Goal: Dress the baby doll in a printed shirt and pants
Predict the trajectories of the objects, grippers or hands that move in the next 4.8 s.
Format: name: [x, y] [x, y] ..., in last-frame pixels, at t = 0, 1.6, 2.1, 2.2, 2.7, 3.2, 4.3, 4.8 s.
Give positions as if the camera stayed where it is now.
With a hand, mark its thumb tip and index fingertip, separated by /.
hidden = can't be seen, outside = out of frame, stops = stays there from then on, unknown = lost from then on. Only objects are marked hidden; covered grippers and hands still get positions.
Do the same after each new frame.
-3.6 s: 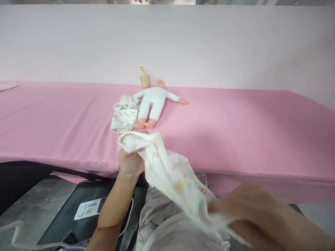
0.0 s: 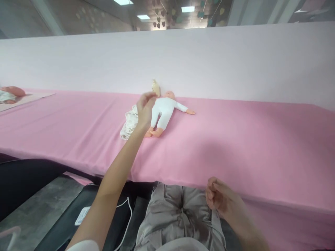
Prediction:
white printed baby shirt: hidden hidden hidden hidden hidden [206, 113] [205, 111] [198, 109]
green-printed baby pants: hidden [130, 86] [230, 140] [242, 148] [247, 155] [258, 154] stops
left hand: [154, 99]/[156, 96] [125, 85]/[122, 84] [229, 172]/[239, 170] [233, 186]/[244, 185] [228, 195]/[229, 198] [214, 104]/[220, 85] [202, 103]/[201, 106] [181, 93]/[184, 92]

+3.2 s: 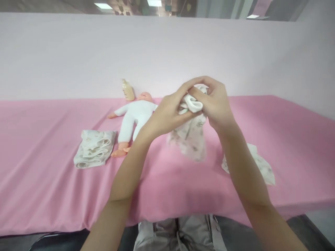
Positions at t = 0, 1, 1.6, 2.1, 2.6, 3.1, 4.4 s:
white printed baby shirt: [192, 123] [188, 109] [186, 96] [185, 93] [190, 127] [182, 137] [182, 129]
left hand: [200, 111]/[206, 84] [184, 108]/[183, 110] [155, 96]/[160, 95] [144, 92]/[144, 90] [145, 114]/[144, 117] [155, 119]/[155, 120] [168, 123]/[165, 120]
right hand: [190, 88]/[187, 87] [194, 88]/[190, 91] [195, 96]/[200, 93] [214, 87]/[215, 82] [222, 98]/[225, 104] [207, 119]/[206, 120] [189, 123]/[192, 119]

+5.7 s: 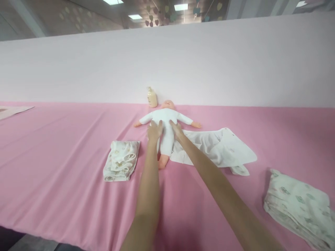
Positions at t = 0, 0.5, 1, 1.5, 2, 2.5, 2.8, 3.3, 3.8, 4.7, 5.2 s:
baby doll with white body: [164, 125] [211, 144] [216, 156] [210, 162] [218, 165] [225, 162] [221, 164] [217, 158] [216, 153] [211, 160] [206, 161]
white printed baby shirt: [215, 147] [215, 147] [215, 147] [215, 147] [215, 147] [185, 149] [181, 150] [182, 153] [184, 149] [177, 135] [173, 147]
left hand: [161, 120]/[154, 122] [202, 139]/[196, 127] [181, 133]/[176, 126] [172, 148]/[174, 138] [181, 118]/[182, 116] [180, 139]/[176, 129] [170, 131]/[170, 119] [176, 131]/[178, 121] [180, 131]/[180, 132] [190, 120]/[190, 122] [184, 126]/[184, 127]
right hand: [168, 118]/[167, 120] [215, 127]/[212, 128] [223, 147]/[221, 146] [215, 143]/[216, 132] [188, 123]/[192, 117] [190, 124]/[195, 114] [184, 132]/[181, 126] [184, 138]/[180, 134] [217, 126]/[218, 131] [208, 127]/[206, 130] [203, 129]/[203, 133]

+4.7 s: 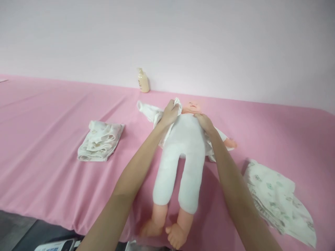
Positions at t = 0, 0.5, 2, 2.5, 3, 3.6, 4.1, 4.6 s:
baby doll with white body: [185, 142] [181, 143] [182, 148] [181, 147] [181, 147] [180, 146] [181, 144] [182, 143]
white printed baby shirt: [161, 120] [157, 132] [174, 129] [177, 127] [180, 127] [182, 131] [184, 133] [185, 136]
left hand: [176, 105]/[177, 107] [171, 111]/[171, 113] [206, 139]/[212, 129] [208, 128]/[204, 123] [204, 123]/[205, 115] [202, 127]/[209, 118] unknown
right hand: [195, 115]/[193, 118] [190, 116]/[190, 121] [218, 133]/[216, 128] [212, 117]/[210, 115] [217, 119]/[215, 116] [222, 115]/[216, 112] [200, 123]/[192, 123] [197, 135]/[197, 132]

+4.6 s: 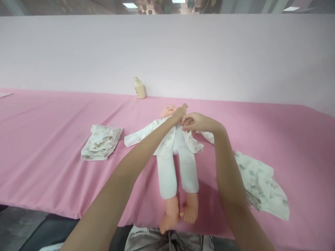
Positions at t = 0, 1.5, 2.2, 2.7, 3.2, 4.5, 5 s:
white printed baby shirt: [174, 132] [170, 125] [166, 127] [128, 172] stops
green-printed baby pants: [260, 184] [260, 184] [260, 184] [260, 184] [251, 184] [163, 170] [178, 161]
left hand: [187, 114]/[187, 109] [183, 130]/[175, 123] [178, 126]/[174, 127] [147, 124]/[146, 124] [185, 143]/[186, 136] [156, 106]/[163, 116] [153, 142]/[157, 121]
right hand: [184, 131]/[184, 128] [179, 118]/[182, 122] [187, 121]/[184, 116] [214, 118]/[213, 113] [239, 184]/[232, 172] [162, 110]/[164, 100] [222, 115]/[206, 102]

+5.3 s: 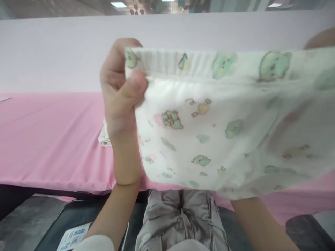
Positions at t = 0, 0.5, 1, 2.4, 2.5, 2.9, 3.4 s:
green-printed baby pants: [186, 122] [179, 131] [184, 128] [187, 128] [193, 134] [189, 139] [189, 149]

